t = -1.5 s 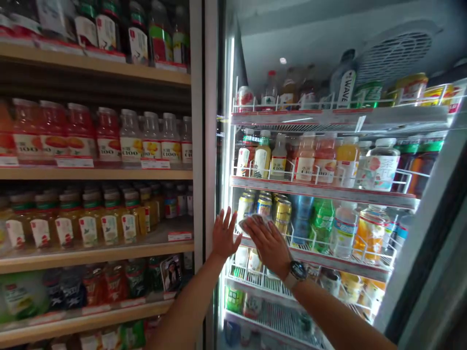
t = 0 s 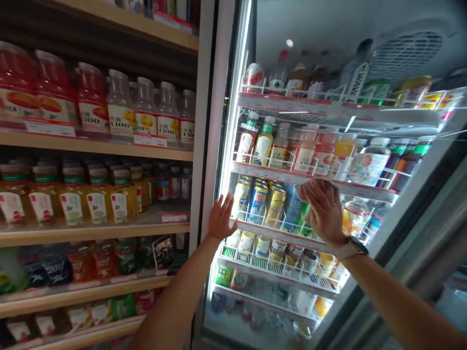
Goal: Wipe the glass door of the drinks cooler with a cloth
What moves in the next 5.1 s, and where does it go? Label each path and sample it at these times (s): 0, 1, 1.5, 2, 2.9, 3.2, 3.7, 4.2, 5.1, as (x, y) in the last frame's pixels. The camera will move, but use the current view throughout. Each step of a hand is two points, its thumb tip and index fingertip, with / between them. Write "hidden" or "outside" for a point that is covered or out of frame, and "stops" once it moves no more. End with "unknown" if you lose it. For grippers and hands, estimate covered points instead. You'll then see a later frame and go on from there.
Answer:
white cleaning cloth: (314, 191) (326, 232) (333, 232) (328, 260) (325, 261) (333, 228) (326, 252) (374, 207) (392, 228)
left hand: (236, 217)/(232, 199) (310, 233)/(313, 215) (308, 232)/(310, 215) stops
right hand: (309, 208)/(300, 191) (326, 246)/(316, 232) (339, 244)/(324, 233) (336, 273)/(320, 263) (332, 275)/(314, 266) (340, 241)/(329, 230) (335, 264)/(321, 255) (368, 227)/(363, 212) (376, 243)/(382, 228)

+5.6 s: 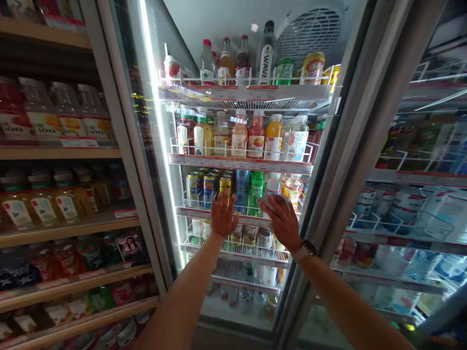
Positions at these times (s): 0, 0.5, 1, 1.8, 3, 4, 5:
white cleaning cloth: (271, 203) (246, 217) (249, 186) (259, 190) (250, 237) (250, 216) (265, 189)
right hand: (274, 217)/(264, 205) (252, 228)/(238, 218) (255, 203)/(240, 190) (260, 207)/(247, 196) (258, 246)/(240, 243) (258, 224)/(241, 217) (261, 206)/(248, 196)

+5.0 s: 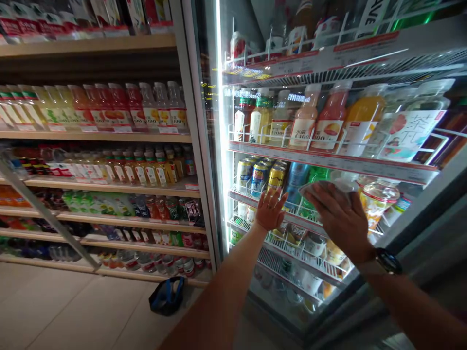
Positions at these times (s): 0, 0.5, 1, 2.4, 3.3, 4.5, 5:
white cleaning cloth: (332, 191) (298, 229) (316, 194) (345, 195) (311, 186) (245, 184) (247, 213)
left hand: (285, 212)/(286, 195) (283, 211)/(285, 195) (282, 210)/(285, 194) (282, 209)/(285, 194) (284, 211)/(286, 194) (241, 195)/(236, 180) (239, 196)/(236, 181)
right hand: (321, 210)/(306, 195) (308, 241)/(288, 230) (321, 212)/(305, 196) (344, 215)/(325, 202) (313, 205)/(297, 190) (248, 196)/(235, 187) (253, 220)/(238, 214)

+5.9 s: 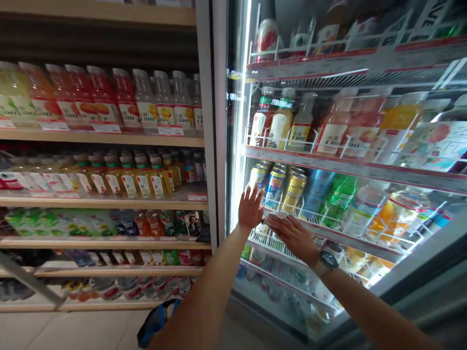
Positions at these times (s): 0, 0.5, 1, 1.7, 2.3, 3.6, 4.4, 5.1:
white cleaning cloth: (276, 221) (280, 201) (279, 209) (275, 230) (278, 206) (275, 219) (270, 234) (278, 211)
right hand: (281, 231)/(265, 224) (282, 214)/(268, 203) (283, 221)/(267, 213) (281, 241)/(264, 236) (281, 222)/(266, 212) (284, 230)/(265, 223) (279, 243)/(261, 237) (281, 225)/(265, 216)

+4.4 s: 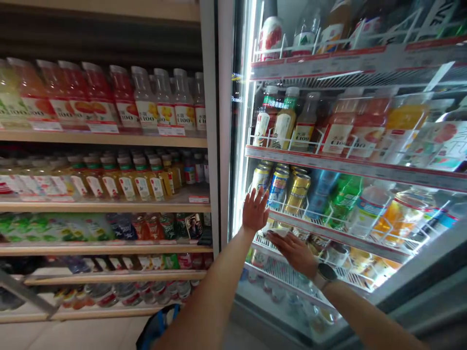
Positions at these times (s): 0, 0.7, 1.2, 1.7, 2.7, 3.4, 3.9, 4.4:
white cleaning cloth: (276, 236) (284, 213) (280, 224) (285, 215) (281, 214) (306, 183) (282, 246) (343, 190)
left hand: (269, 209)/(267, 193) (268, 210)/(267, 193) (268, 209)/(266, 193) (268, 209)/(266, 193) (269, 210)/(267, 192) (269, 210)/(267, 193) (269, 209)/(267, 193) (280, 210)/(273, 193)
right hand: (285, 245)/(266, 239) (287, 226)/(271, 217) (285, 234)/(269, 227) (289, 229)/(274, 220) (285, 227)/(271, 218) (303, 202)/(291, 192) (287, 252)/(271, 247) (335, 208)/(321, 198)

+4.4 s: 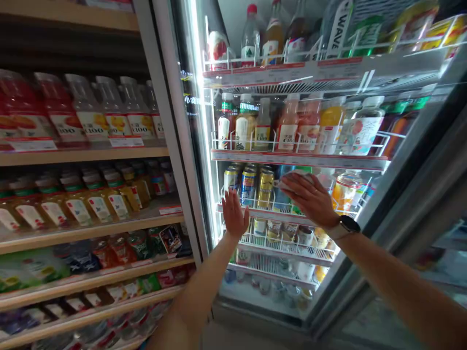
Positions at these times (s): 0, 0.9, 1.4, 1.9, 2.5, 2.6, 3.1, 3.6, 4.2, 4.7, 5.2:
white cleaning cloth: (293, 182) (288, 237) (336, 194) (331, 226) (345, 208) (336, 221) (407, 244) outside outside outside hidden
glass cooler door with metal frame: (285, 171) (285, 171) (285, 171) (285, 171) (285, 171) (285, 171) (285, 171) (285, 171) (283, 182) (288, 192) outside
left hand: (248, 208)/(239, 193) (271, 214)/(264, 198) (300, 211)/(295, 194) (304, 210)/(300, 193) (304, 210)/(301, 193) (304, 210)/(301, 193) (340, 222)/(330, 203) (436, 214)/(410, 194) (426, 198)/(428, 215) outside unknown
right hand: (290, 198)/(278, 191) (293, 245)/(278, 243) (336, 211)/(323, 202) (336, 236)/(320, 232) (347, 222)/(333, 215) (340, 234)/(325, 230) (402, 262)/(398, 258) outside outside outside unknown

